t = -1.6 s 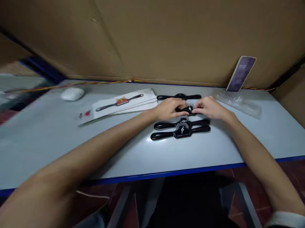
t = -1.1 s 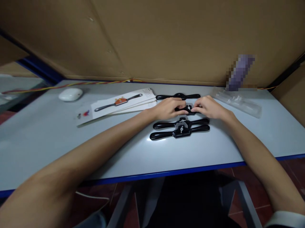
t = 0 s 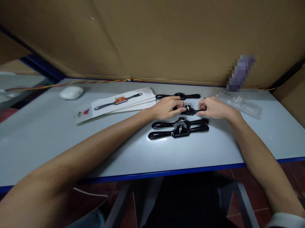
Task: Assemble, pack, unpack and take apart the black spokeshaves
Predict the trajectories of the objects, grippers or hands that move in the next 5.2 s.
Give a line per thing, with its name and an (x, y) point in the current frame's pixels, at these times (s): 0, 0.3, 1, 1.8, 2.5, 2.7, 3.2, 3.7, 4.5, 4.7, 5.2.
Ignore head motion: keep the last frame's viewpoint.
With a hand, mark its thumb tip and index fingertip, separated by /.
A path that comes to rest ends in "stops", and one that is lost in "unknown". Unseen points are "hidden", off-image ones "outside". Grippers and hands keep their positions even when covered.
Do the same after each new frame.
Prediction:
black spokeshave: (189, 111) (186, 107) (184, 107) (182, 110) (184, 115) stops
black spokeshave: (180, 96) (180, 96) (180, 96) (180, 96) (179, 97) (180, 97) (183, 99) (186, 100) (187, 101) (187, 103) (187, 105)
silver spokeshave blade: hidden hidden (207, 100) (207, 100) (207, 100) (207, 100) (207, 100) (211, 99) (194, 97) (190, 99) (187, 102)
left hand: (185, 109)/(177, 111) (183, 106)/(173, 108) (182, 105)/(174, 107) (179, 99)/(173, 104) (172, 95)/(173, 97) (173, 97)/(177, 98) (176, 97)/(178, 101) (172, 82)/(177, 94) (183, 102)/(186, 100) (182, 103)/(186, 102) (183, 103)/(184, 102)
right hand: (197, 114)/(199, 113) (195, 111)/(195, 112) (187, 111)/(189, 112) (188, 109)/(196, 115) (208, 101)/(210, 96) (207, 103)/(208, 99) (206, 103)/(202, 96) (208, 103)/(204, 95) (196, 96)/(191, 97) (193, 99)/(188, 98) (199, 98)/(195, 96)

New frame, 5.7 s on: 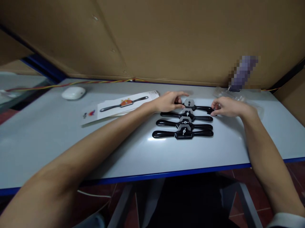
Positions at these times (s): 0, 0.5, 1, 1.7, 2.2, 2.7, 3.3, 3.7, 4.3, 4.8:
black cap plate: (211, 111) (204, 97) (194, 104) (194, 106) (194, 105) (193, 105) hidden hidden hidden hidden
small silver thumb screw: (226, 111) (226, 111) (226, 111) (219, 108) (199, 98) (194, 102) (193, 103) (192, 102) (191, 100) (191, 100)
right hand: (211, 115)/(212, 112) (204, 100)/(200, 98) (193, 105)/(190, 101) (220, 111)/(218, 109) (201, 100)/(200, 97) (195, 102)/(194, 102) (193, 103)/(192, 104) (192, 102)/(192, 104) (194, 103)/(194, 105) (195, 104)/(198, 108)

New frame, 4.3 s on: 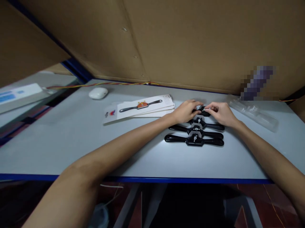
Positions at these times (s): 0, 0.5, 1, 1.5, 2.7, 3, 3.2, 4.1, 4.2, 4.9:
left hand: (199, 111)/(203, 106) (199, 112)/(203, 106) (196, 110)/(202, 110) (196, 110)/(201, 110) (196, 111)/(195, 111) (197, 111)/(195, 112) (196, 111)/(196, 111) (196, 111)/(194, 110) (196, 111)/(195, 109) (198, 111)/(198, 107)
right hand: (205, 110)/(204, 111) (205, 111)/(208, 115) (203, 113)/(210, 117) (203, 114)/(206, 113) (202, 111)/(201, 112) stops

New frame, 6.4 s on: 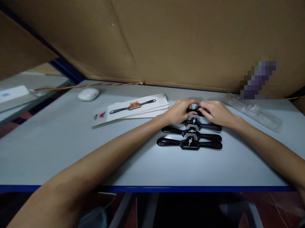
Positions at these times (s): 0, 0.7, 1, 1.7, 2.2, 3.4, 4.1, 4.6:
left hand: (196, 113)/(199, 105) (196, 112)/(198, 106) (196, 113)/(198, 105) (195, 112)/(198, 105) (196, 113)/(198, 106) (195, 113)/(198, 106) (196, 112)/(194, 110) (195, 112)/(196, 109)
right hand: (200, 110)/(204, 114) (199, 112)/(202, 109) (201, 110)/(205, 112) (201, 114)/(198, 115) (206, 114)/(201, 111) (207, 109)/(199, 111) (204, 110)/(198, 106) (203, 106)/(200, 107)

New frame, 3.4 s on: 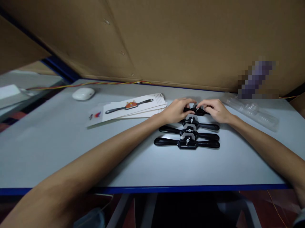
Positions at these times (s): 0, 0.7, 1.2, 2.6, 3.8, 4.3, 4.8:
right hand: (205, 108)/(197, 110) (202, 109)/(196, 106) (201, 106)/(198, 106) (201, 108)/(196, 106) (204, 107)/(200, 110) (203, 110)/(201, 111) (202, 112)/(203, 113)

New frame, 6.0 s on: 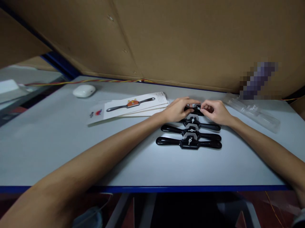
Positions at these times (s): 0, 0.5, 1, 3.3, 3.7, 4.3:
clear plastic blister shell: (253, 112) (253, 112) (253, 112) (238, 93) (201, 106) (199, 109)
left hand: (192, 109)/(198, 107) (191, 109)/(198, 100) (192, 110)/(197, 102) unknown
right hand: (200, 111)/(202, 111) (199, 110)/(195, 108) (199, 110)/(197, 107) (239, 104)/(239, 93) (199, 112)/(196, 102) (217, 119)/(211, 109)

